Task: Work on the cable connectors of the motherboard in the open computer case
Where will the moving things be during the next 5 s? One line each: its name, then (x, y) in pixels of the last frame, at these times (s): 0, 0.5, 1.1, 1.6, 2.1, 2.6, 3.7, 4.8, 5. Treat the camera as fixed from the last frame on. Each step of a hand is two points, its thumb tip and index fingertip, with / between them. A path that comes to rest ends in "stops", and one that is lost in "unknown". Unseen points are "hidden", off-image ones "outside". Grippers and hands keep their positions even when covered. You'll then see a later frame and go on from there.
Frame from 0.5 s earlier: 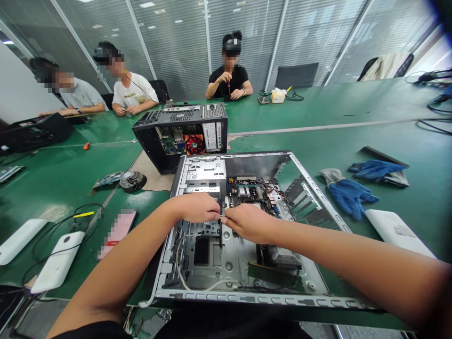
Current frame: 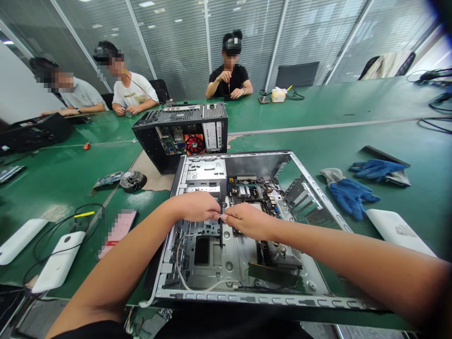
right hand: (223, 217)/(236, 226) (223, 224)/(231, 226) (223, 219)/(233, 226) (224, 218)/(231, 222) (226, 221)/(231, 223) (224, 219)/(231, 225) (225, 219)/(226, 219) (226, 221)/(233, 223) (224, 221)/(232, 223)

